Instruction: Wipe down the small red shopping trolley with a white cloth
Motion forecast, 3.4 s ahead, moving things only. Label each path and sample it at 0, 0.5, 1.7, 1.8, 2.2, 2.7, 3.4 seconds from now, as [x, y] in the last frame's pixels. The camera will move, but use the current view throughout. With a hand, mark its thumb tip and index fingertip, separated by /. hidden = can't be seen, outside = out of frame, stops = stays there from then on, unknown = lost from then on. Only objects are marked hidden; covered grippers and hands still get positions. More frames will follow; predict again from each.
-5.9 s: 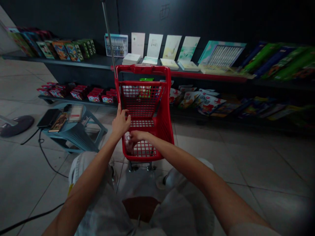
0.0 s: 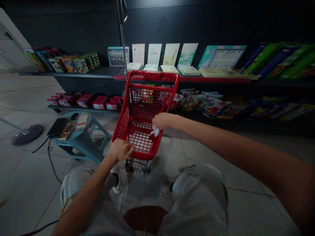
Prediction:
small red shopping trolley: [144, 118] [145, 121] [161, 119] [162, 120] [165, 118] [165, 114] [163, 108]
white cloth: [155, 131] [161, 117] [182, 117] [184, 117] [145, 132] [166, 115] [181, 113]
left hand: [133, 146]/[128, 152] [127, 145]/[128, 149] [143, 146]/[137, 145] [144, 145]/[138, 145] [143, 142]/[138, 141] [142, 134]/[136, 133] [145, 127]/[145, 126]
right hand: [157, 127]/[157, 129] [163, 112]/[163, 114] unknown

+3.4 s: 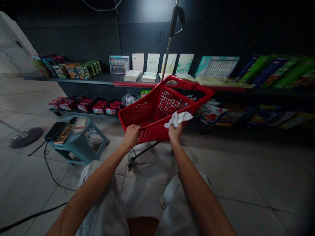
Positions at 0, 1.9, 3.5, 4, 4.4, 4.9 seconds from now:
white cloth: [178, 119] [151, 134] hidden hidden [160, 136] [191, 115]
left hand: [141, 132]/[141, 131] [133, 134]/[134, 127] [129, 134]/[131, 125] [147, 134]/[147, 121] [144, 133]/[144, 121] [137, 130]/[137, 123]
right hand: [172, 124]/[177, 119] [152, 134]/[153, 133] unknown

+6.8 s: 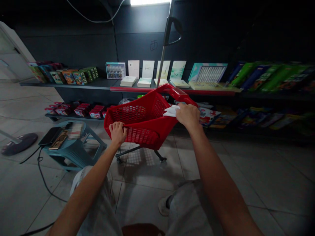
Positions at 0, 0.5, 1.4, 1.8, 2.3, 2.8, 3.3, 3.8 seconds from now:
small red shopping trolley: [147, 121] [143, 124] [134, 123] [133, 125] [130, 124] [130, 123] [131, 123] [132, 121]
white cloth: [171, 111] [164, 116] [142, 127] [140, 126] [140, 116] [153, 96] [163, 95] [165, 101]
left hand: [124, 128]/[125, 125] [137, 139]/[138, 125] [150, 141]/[133, 124] [145, 142]/[135, 127] [143, 142]/[135, 128] [141, 142]/[135, 129] [141, 142]/[132, 128] [137, 139]/[127, 127]
right hand: [178, 109]/[179, 108] [170, 113]/[172, 113] [148, 129]/[149, 128] [145, 124]/[145, 122] [147, 110]/[146, 110] [157, 95]/[156, 90] [170, 93]/[167, 91] [172, 101]/[167, 98]

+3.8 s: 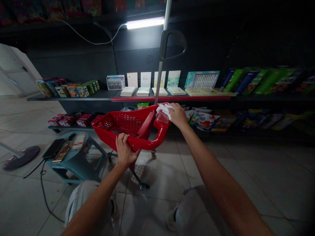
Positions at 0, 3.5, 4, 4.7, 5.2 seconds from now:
small red shopping trolley: [134, 130] [145, 126] stops
white cloth: [164, 109] [164, 135] [161, 136] [167, 118] [140, 122]
left hand: [140, 147]/[130, 135] [132, 148]/[128, 141] unknown
right hand: [171, 109]/[166, 106] [165, 127]/[167, 127] [165, 127]/[167, 125] [171, 126]/[166, 120] [143, 130]/[135, 125]

